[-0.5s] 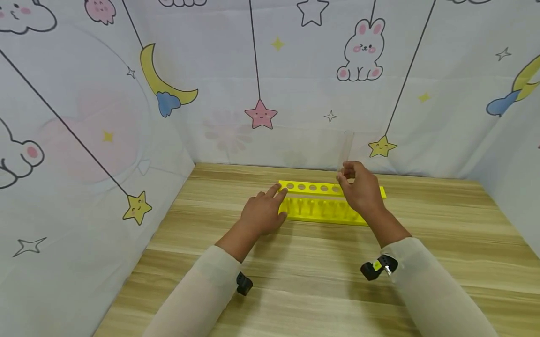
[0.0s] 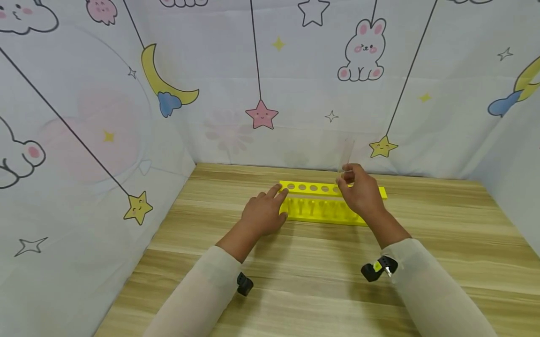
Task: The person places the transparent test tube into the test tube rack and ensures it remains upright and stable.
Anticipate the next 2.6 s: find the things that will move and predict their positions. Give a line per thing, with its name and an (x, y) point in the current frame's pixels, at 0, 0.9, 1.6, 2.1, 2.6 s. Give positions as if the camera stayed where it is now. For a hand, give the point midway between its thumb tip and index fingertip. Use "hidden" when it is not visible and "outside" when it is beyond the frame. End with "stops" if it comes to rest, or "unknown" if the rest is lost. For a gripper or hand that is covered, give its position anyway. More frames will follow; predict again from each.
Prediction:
transparent test tube: (345, 166) (341, 180) stops
right hand: (334, 174) (334, 184) (333, 185) (337, 185) (344, 186)

